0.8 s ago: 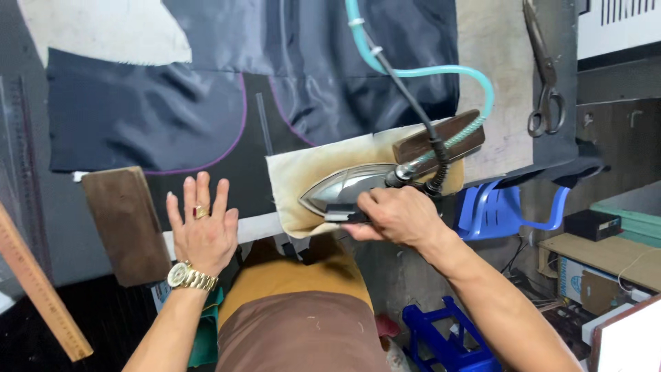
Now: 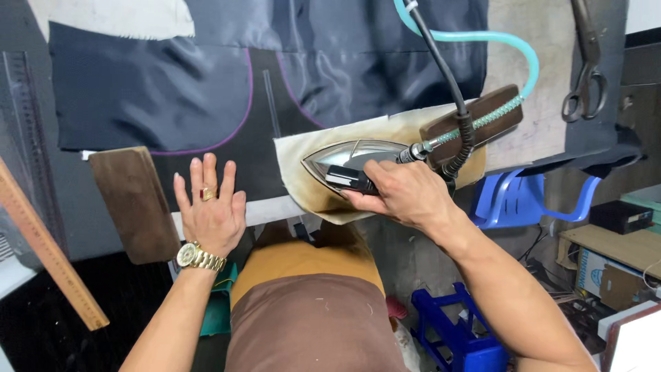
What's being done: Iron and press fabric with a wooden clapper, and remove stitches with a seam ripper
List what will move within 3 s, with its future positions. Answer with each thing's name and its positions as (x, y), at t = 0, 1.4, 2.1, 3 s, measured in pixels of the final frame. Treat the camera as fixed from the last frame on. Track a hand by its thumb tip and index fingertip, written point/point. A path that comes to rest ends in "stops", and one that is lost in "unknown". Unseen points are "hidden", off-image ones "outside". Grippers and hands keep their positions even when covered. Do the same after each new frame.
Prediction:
steam iron with teal hose: (362, 172) (479, 237) (591, 99) outside
dark wooden clapper block: (134, 205) (379, 171) (386, 171) (438, 121)
dark wooden clapper block: (472, 126) (472, 126) (462, 144) (508, 115)
left hand: (242, 191)/(234, 161) (398, 182)/(406, 162) (431, 177)/(447, 146) (492, 22)/(501, 18)
right hand: (346, 199)/(377, 183) (472, 263)/(500, 253) (613, 79)/(602, 98) (550, 38)/(547, 30)

